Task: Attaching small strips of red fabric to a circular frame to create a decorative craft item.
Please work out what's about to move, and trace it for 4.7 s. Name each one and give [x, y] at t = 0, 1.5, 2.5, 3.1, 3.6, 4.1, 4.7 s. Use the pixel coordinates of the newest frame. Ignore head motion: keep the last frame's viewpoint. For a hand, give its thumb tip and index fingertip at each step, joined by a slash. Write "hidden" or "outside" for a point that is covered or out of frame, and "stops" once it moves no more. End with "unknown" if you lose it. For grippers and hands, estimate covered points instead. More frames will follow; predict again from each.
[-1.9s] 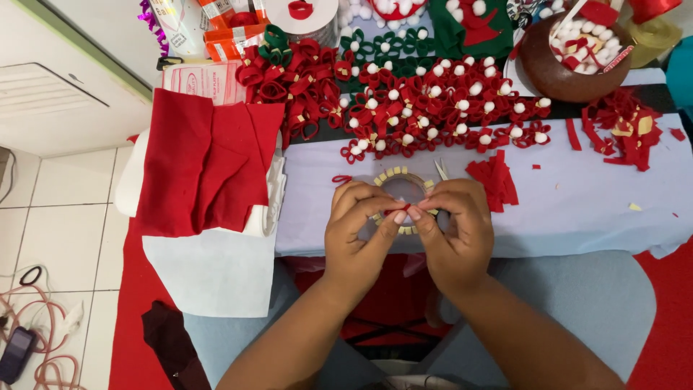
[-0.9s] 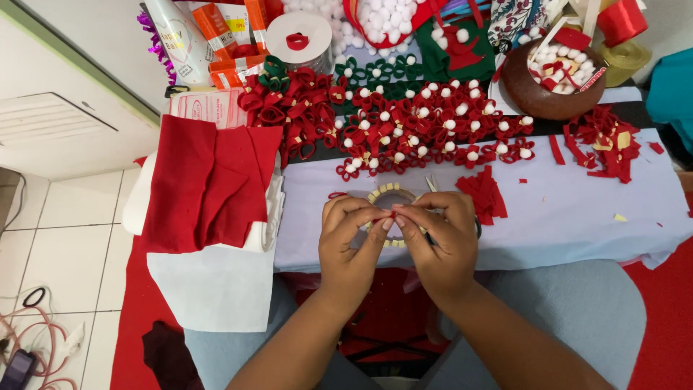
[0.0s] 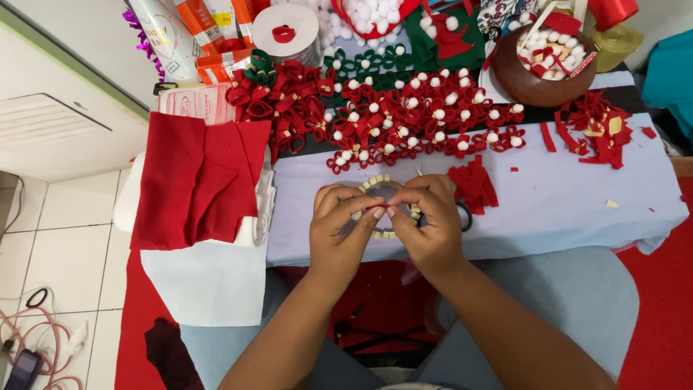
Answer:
small red felt loop: [384, 205] [324, 185] [324, 187] [323, 188] [323, 189] [318, 184] [364, 210]
red felt strip: hidden [471, 170] [469, 169] [486, 166] [496, 178] [488, 182] [448, 185]
left hand: [381, 204]/[381, 198] [311, 192]/[317, 191] [327, 188]/[330, 183] [305, 192]/[312, 188] [319, 191]/[320, 179] [320, 188]/[320, 174] [307, 179]/[310, 177]
right hand: [392, 201]/[391, 204] [476, 162]/[490, 177] [472, 165]/[487, 179] [489, 150]/[501, 162] [501, 160]/[511, 172] [493, 163]/[500, 157] [453, 163]/[457, 151]

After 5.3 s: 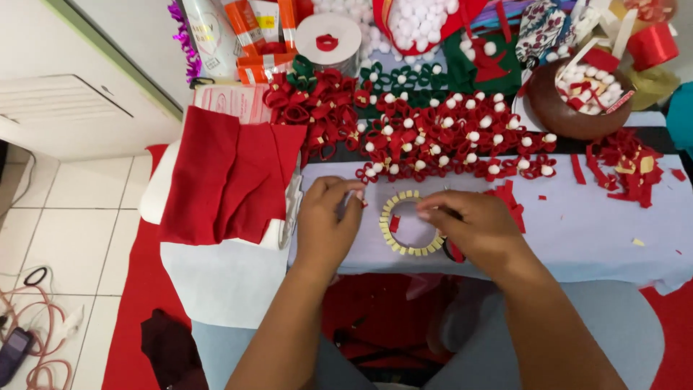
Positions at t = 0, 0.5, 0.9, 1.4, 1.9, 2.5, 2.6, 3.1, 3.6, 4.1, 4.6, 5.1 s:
small red felt loop: [394, 223] [395, 223] [396, 223] [421, 231] [451, 242] [404, 212] [412, 219] [422, 226] [428, 230] [421, 220] stops
left hand: [357, 196]/[363, 187] [348, 194]/[355, 181] [343, 191]/[352, 181] [323, 179]/[331, 172] [448, 260]/[466, 259] [401, 214]/[405, 204] [410, 221]/[412, 211] [420, 227]/[426, 221] [428, 242]/[437, 241] [417, 224]/[416, 217] [418, 222]/[411, 211] [422, 230]/[411, 208]
right hand: [424, 211]/[417, 203] [406, 219]/[404, 217] [405, 220]/[401, 221] [378, 192]/[366, 183] [439, 206]/[433, 195] [431, 211]/[429, 239] [428, 214]/[415, 222] [428, 218]/[420, 217] [432, 226]/[424, 229] [426, 222]/[421, 216] stops

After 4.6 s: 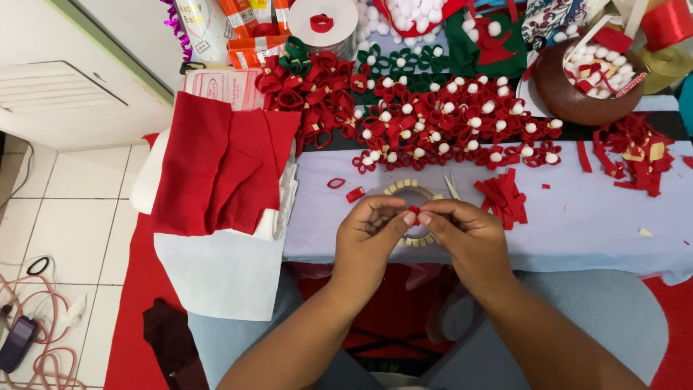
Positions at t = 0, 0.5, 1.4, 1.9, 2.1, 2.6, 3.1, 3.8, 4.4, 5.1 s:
small red felt loop: [414, 213] [417, 215] [420, 217] [424, 218] [430, 209] [436, 196] [431, 197] [418, 211] [404, 215] [388, 196]
left hand: [414, 214]/[407, 204] [419, 223]/[408, 200] [417, 225]/[403, 195] [420, 225]/[414, 200] [409, 220]/[410, 200] [362, 186]/[363, 169] [361, 194]/[346, 156] [422, 227]/[411, 196] [402, 214]/[402, 213] [385, 200]/[388, 198]
right hand: [423, 216]/[420, 211] [421, 217]/[419, 209] [435, 210]/[428, 197] [431, 203]/[423, 208] [445, 194]/[434, 201] [450, 183]/[442, 187] [445, 183]/[438, 185] [433, 197]/[428, 197] [454, 185]/[453, 179] [441, 187]/[442, 187]

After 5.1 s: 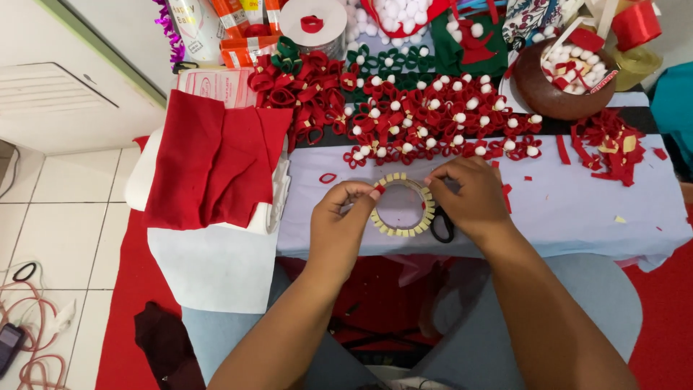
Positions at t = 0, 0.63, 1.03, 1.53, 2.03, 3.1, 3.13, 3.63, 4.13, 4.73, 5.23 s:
small red felt loop: [379, 190] [381, 192] [378, 191] [390, 198] [395, 200] [403, 204] [402, 206] [393, 203] [390, 203] [394, 203] [371, 195]
small yellow tape piece: [427, 183] [425, 188] [427, 185] [419, 190] [410, 195] [408, 190] [408, 191] [408, 191] [403, 192] [417, 198] [409, 204]
left hand: [376, 194]/[379, 192] [377, 197]/[378, 197] [373, 195]/[374, 195] [387, 200]/[385, 197] [389, 202]/[389, 201] [399, 212]/[403, 199] [399, 212]/[404, 199] [386, 205]/[388, 200] [387, 203]/[387, 197] [391, 202]/[390, 200] [367, 197]/[369, 195]
right hand: [431, 182]/[431, 183] [428, 189]/[426, 187] [436, 187]/[430, 184] [426, 187]/[425, 184] [410, 199]/[414, 200] [407, 208]/[412, 189] [408, 208]/[413, 188] [402, 212]/[412, 187] [393, 206]/[406, 190] [407, 210]/[421, 196] [418, 195]/[426, 190]

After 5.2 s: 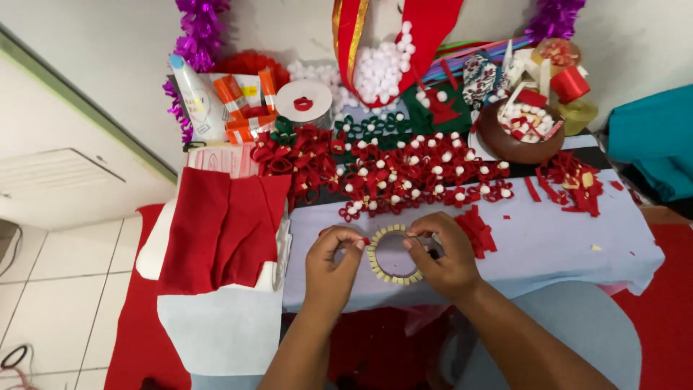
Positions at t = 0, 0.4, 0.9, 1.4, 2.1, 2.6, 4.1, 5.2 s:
small red felt loop: [365, 241] [376, 247] [386, 246] [388, 247] stops
left hand: [362, 242]/[363, 240] [371, 246]/[372, 244] [380, 247]/[382, 245] [382, 247]/[384, 246] [391, 251]/[390, 249] [393, 252]/[391, 248] [390, 247]/[389, 245] [389, 248]/[388, 244]
right hand: [407, 237]/[413, 232] [398, 248]/[398, 247] [398, 245]/[397, 245] [398, 245]/[396, 244] [399, 243]/[402, 243] [398, 243]/[400, 241] stops

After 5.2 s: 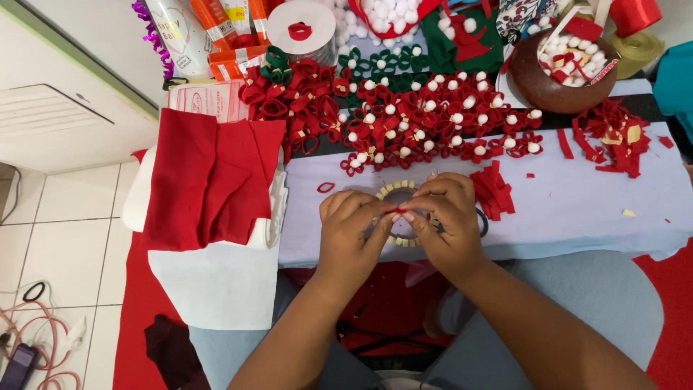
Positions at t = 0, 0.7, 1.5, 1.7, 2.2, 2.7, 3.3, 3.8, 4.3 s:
small red felt loop: [397, 211] [391, 207] [339, 184] [340, 184] [334, 192] hidden hidden hidden hidden
left hand: [395, 211]/[395, 206] [390, 209]/[391, 201] [334, 188]/[335, 182] [335, 189]/[336, 183] [323, 186]/[332, 177] [338, 188]/[345, 182] [401, 258]/[385, 173] [397, 244]/[370, 166] [400, 253]/[368, 166]
right hand: [408, 206]/[404, 203] [404, 204]/[403, 191] [437, 178]/[434, 177] [438, 178]/[436, 176] [450, 169]/[448, 169] [444, 198]/[448, 199] [434, 205]/[439, 207] [432, 200]/[441, 202] [460, 174]/[460, 164]

